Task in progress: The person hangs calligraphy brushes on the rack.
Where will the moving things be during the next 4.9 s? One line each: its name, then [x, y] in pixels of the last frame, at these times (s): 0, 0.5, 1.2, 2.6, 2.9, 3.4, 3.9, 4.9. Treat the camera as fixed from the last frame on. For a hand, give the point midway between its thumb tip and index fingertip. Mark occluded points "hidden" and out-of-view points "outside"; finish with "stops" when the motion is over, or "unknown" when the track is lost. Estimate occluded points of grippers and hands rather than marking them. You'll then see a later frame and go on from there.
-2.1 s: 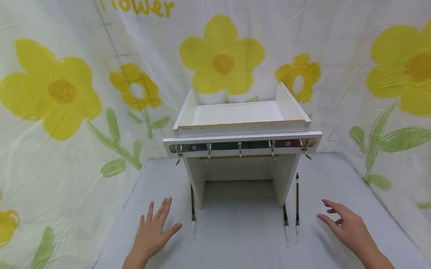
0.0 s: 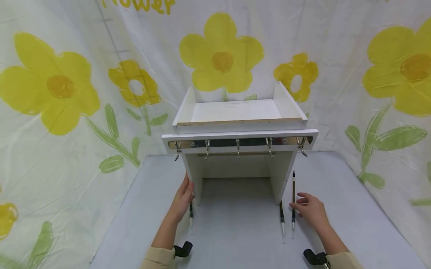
calligraphy brush with brown handle: [294, 200] [294, 200] [299, 199] [309, 190] [312, 188] [315, 186] [312, 186] [291, 191]
right hand: [292, 200] [290, 202] [297, 200] [305, 186] [307, 184] [306, 185] [302, 188] [283, 193]

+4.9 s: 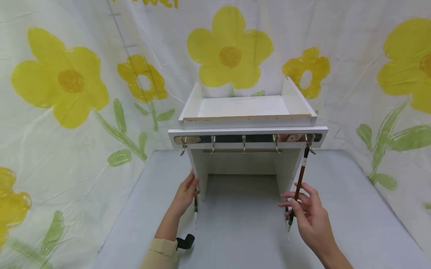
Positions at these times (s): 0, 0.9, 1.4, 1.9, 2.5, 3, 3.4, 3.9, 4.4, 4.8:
calligraphy brush with brown handle: [298, 190] [280, 197] [279, 198] [277, 196] [272, 190] [271, 183] stops
right hand: [290, 192] [272, 201] [271, 201] [269, 200] [264, 193] [263, 187] [264, 186] [278, 188] [286, 189] [288, 190]

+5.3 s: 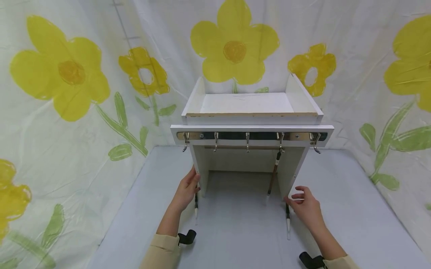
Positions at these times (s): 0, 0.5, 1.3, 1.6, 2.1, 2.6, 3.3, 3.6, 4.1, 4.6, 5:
calligraphy brush with dark reddish-brown handle: [287, 203] [287, 201] [293, 205] [297, 201] [301, 194] [308, 188] [312, 185] [315, 182] [320, 180] [322, 180] [319, 181]
right hand: [288, 194] [284, 199] [290, 202] [291, 202] [296, 197] [299, 190] [302, 185] [304, 185] [304, 185] [302, 186] [297, 188]

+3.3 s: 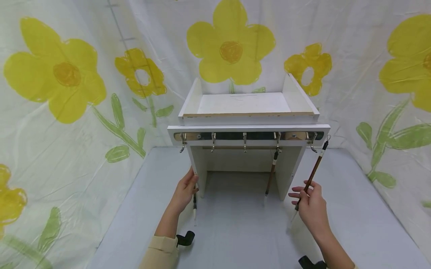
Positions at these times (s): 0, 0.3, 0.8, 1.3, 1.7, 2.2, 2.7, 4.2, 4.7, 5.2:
calligraphy brush with dark reddish-brown handle: [308, 184] [311, 181] [315, 179] [315, 178] [311, 178] [292, 181] [273, 187] [252, 197] [250, 193] [249, 188]
right hand: [300, 185] [301, 184] [302, 184] [299, 185] [294, 187] [277, 192] [262, 198] [245, 209] [243, 204] [243, 198]

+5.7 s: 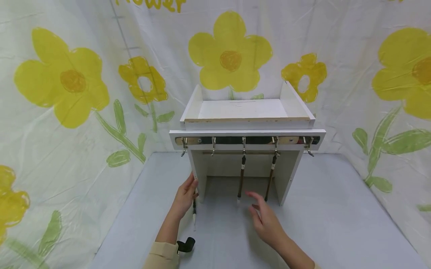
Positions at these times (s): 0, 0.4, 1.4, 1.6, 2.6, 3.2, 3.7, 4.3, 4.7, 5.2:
right hand: [246, 201] [251, 201] [292, 178] [298, 173] [290, 169] stops

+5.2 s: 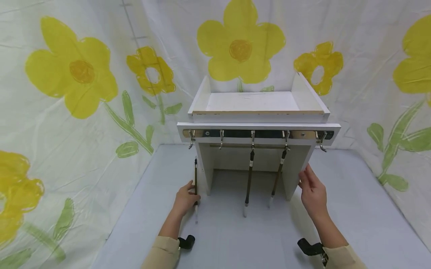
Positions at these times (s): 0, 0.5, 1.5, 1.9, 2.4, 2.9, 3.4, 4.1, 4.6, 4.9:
calligraphy brush with olive-brown handle: [196, 187] [197, 187] [188, 177] [185, 177] [179, 175] [182, 179] [189, 184] [208, 189] [215, 192] [215, 192]
left hand: [193, 188] [190, 190] [191, 184] [187, 183] [185, 185] [187, 190] [194, 194] [210, 199] [216, 202] [216, 202]

